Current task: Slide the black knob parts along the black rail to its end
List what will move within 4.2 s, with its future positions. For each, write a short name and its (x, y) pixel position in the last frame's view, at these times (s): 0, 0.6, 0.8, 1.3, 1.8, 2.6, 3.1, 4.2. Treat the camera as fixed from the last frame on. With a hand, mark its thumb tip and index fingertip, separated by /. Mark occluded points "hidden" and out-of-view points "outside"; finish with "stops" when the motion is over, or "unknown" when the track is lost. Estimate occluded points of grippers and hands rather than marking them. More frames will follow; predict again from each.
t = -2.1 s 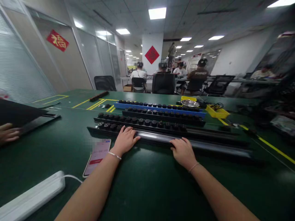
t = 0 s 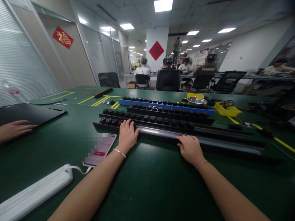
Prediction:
round black knob: hidden hidden hidden (131, 125) (131, 125) (131, 125) (131, 125) (138, 127)
smartphone with pink screen: (100, 150) (100, 150) (100, 150) (100, 150) (109, 147) (96, 146) (90, 149) (90, 149)
left hand: (139, 129)/(133, 122) (139, 128)/(134, 121) (139, 129)/(135, 122) (125, 144)/(119, 132) (107, 158)/(104, 147) (97, 153)/(90, 143) (127, 136)/(123, 124) (144, 138)/(142, 127)

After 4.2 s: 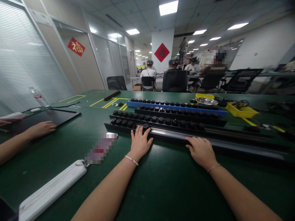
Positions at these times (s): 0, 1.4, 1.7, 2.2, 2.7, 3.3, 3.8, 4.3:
round black knob: (146, 128) (151, 128) (152, 128) (153, 129) (154, 129) (155, 129) stops
left hand: (151, 139)/(149, 128) (155, 142)/(154, 131) (155, 142)/(155, 131) (155, 143)/(155, 131) (156, 143)/(157, 131) (157, 143)/(157, 132) (159, 142)/(160, 132) (160, 143)/(161, 131)

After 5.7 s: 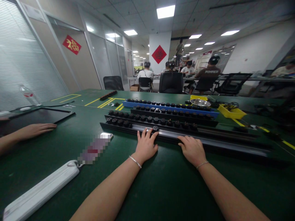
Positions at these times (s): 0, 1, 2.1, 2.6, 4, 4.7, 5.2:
round black knob: (156, 129) (158, 130) (161, 130) (161, 131) (168, 131) (170, 132) (171, 133)
left hand: (156, 145)/(158, 133) (159, 143)/(161, 133) (160, 146)/(164, 134) (159, 144)/(159, 131) (163, 148)/(166, 137) stops
right hand: (181, 143)/(178, 139) (179, 144)/(177, 139) (181, 143)/(177, 138) (181, 143)/(177, 138) (173, 147)/(167, 136) (177, 144)/(172, 136) (178, 144)/(174, 137)

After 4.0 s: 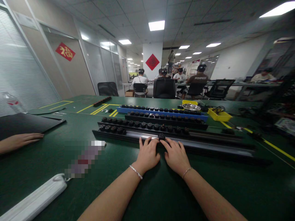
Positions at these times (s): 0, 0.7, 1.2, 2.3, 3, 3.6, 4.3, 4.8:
round black knob: (162, 136) (164, 137) (165, 138) (171, 138) (177, 139) (180, 140) (184, 140) (187, 141)
right hand: (168, 152)/(161, 141) (171, 149)/(166, 141) (172, 149)/(168, 141) (171, 144)/(173, 144) (175, 142)/(180, 146) (179, 141)/(180, 136) (181, 141)/(183, 137) (184, 141)/(186, 138)

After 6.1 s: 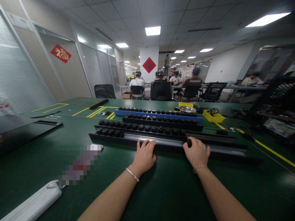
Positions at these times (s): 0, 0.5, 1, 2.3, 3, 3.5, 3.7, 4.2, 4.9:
round black knob: (189, 142) (191, 142) (193, 143) (197, 143) (199, 144) (203, 144) (203, 144) (207, 145) (211, 146)
right hand: (188, 143)/(188, 139) (190, 143)/(190, 139) (191, 144)/(192, 139) (195, 144)/(196, 140) (197, 144)/(198, 140) (200, 144)/(201, 141) (201, 145)/(202, 141) (204, 145)/(206, 141) (207, 145)/(211, 143)

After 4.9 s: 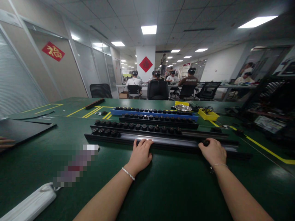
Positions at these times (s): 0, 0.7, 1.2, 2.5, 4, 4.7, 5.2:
round black knob: (206, 143) (210, 143) (214, 144) (222, 145) (228, 145) (231, 146) (234, 146)
right hand: (202, 143)/(206, 140) (206, 143)/(209, 140) (209, 143)/(213, 141) (216, 143)/(221, 142) (222, 144)/(226, 143) (225, 144)/(229, 143) (228, 144)/(232, 144)

